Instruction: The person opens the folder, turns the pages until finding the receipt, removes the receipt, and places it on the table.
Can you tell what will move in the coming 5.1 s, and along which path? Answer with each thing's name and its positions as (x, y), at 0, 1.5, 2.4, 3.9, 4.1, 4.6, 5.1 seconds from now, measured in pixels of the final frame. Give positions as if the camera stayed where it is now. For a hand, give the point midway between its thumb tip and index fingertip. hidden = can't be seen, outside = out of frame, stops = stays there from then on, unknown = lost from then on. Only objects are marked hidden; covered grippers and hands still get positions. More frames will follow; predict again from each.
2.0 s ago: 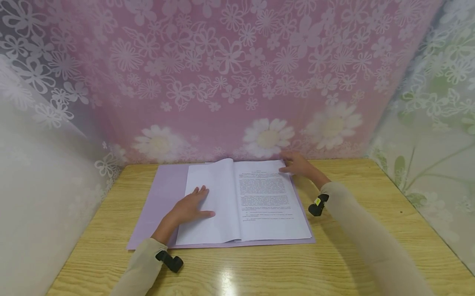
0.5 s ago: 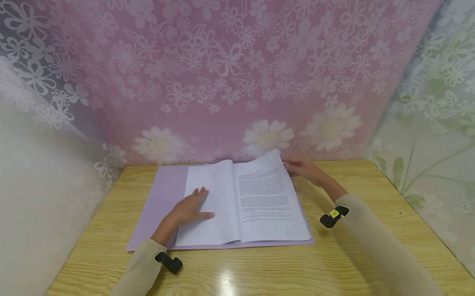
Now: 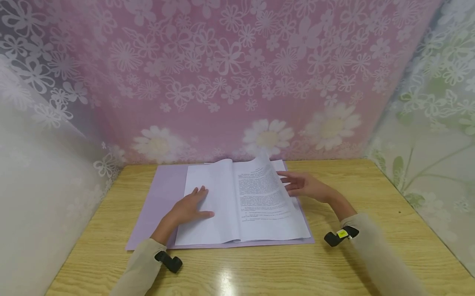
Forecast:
white page with printed paragraphs: (265, 198) (225, 206) (204, 204) stops
right hand: (285, 182) (245, 202) (236, 216) (271, 168) (283, 162) stops

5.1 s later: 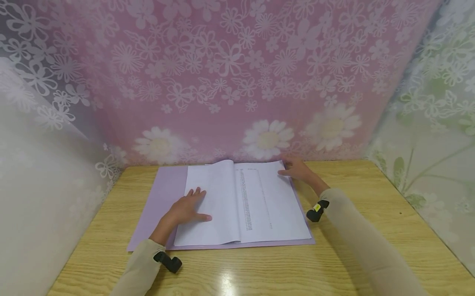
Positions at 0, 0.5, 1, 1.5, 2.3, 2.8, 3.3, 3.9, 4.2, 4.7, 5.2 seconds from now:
white page with printed table: (269, 202) (269, 202) (269, 202) (269, 200) (263, 200) (255, 196) (237, 198) (226, 197) (217, 194) (210, 202) (210, 204)
right hand: (283, 164) (281, 163) (281, 162) (285, 160) (281, 186) (267, 194) (259, 200) (250, 205) (243, 207) (238, 211) unknown

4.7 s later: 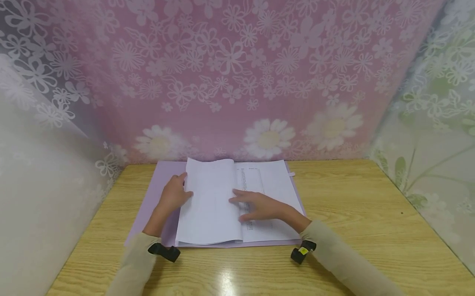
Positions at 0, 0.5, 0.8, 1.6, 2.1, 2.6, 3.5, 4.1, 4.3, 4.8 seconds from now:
left hand: (195, 183) (208, 198) (210, 202) (210, 202) unknown

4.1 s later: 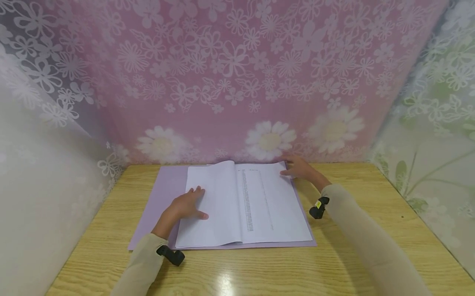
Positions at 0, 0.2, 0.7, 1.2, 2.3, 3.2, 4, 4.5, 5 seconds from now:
white page with printed table: (271, 203) (271, 203) (271, 202) (270, 200) (264, 201) (251, 194) (234, 197) (219, 196) (214, 200)
right hand: (283, 166) (284, 166) (285, 161) (289, 164) (277, 182) (263, 192) (256, 199) (252, 202) (248, 207)

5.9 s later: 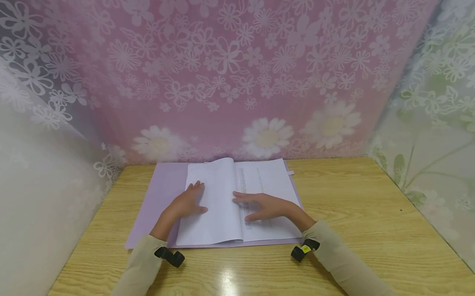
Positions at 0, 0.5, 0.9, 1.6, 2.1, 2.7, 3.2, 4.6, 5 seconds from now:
white page with printed table: (270, 195) (270, 195) (270, 195) (270, 195) (270, 195) (269, 201) (269, 198) (263, 198) (259, 194)

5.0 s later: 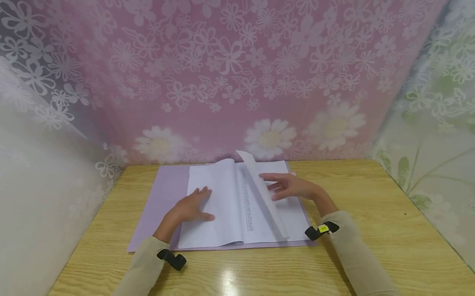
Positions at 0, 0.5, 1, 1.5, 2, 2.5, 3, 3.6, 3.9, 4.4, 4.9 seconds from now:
white page with printed table: (261, 197) (255, 197) (244, 200) (230, 198) (217, 198) (214, 201) stops
left hand: (218, 203) (225, 192) (232, 184) (218, 177) (204, 180) (202, 186) (205, 191) (211, 196) stops
right hand: (271, 186) (265, 188) (258, 193) (252, 198) (248, 203) (243, 208) unknown

